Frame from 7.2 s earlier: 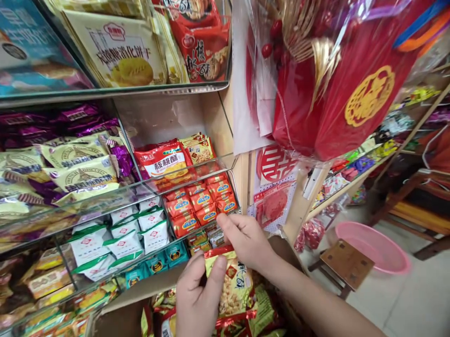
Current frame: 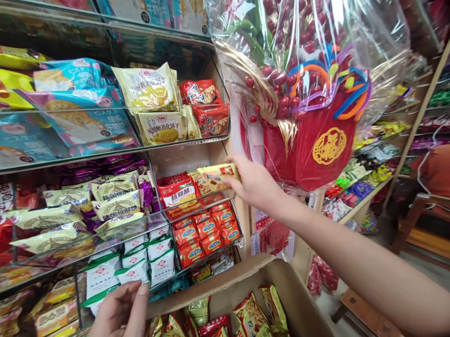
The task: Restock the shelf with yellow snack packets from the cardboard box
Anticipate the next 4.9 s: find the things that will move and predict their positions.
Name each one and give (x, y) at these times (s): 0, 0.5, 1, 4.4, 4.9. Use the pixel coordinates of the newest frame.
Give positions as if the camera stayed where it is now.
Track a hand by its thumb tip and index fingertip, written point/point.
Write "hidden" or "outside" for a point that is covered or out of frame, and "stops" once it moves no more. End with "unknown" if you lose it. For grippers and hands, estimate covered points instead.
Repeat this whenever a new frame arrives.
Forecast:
yellow snack packet: (218, 176) (211, 180) (206, 182) (204, 182) (213, 183)

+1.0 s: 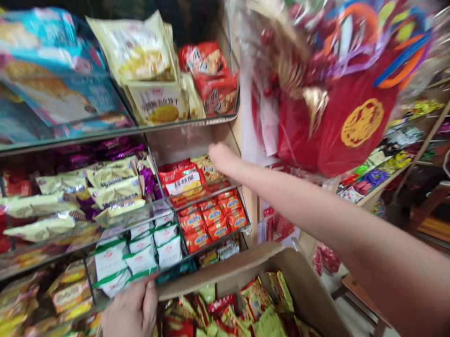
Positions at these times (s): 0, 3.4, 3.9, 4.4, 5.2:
yellow snack packet: (210, 167) (208, 166) (217, 167) stops
yellow snack packet: hidden hidden (257, 303) (257, 303) (238, 327)
right hand: (213, 158)/(211, 153) (213, 177)/(205, 161) (215, 169)/(212, 159) (266, 318)/(260, 320) (251, 304)/(243, 297)

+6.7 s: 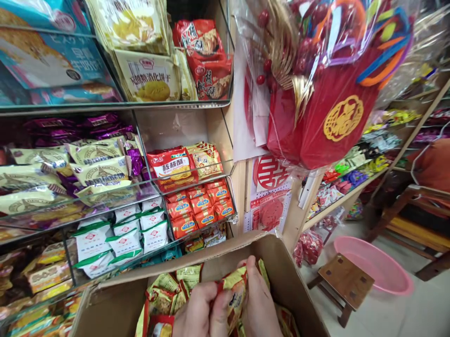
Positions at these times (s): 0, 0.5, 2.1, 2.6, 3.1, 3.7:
yellow snack packet: (235, 293) (225, 289) (207, 149) (202, 156) (204, 161) (207, 165)
right hand: (251, 263)/(236, 267) (253, 249)/(243, 264) (208, 149)/(204, 139) (206, 164)/(200, 154) (203, 167)/(198, 148) (229, 290)/(225, 284)

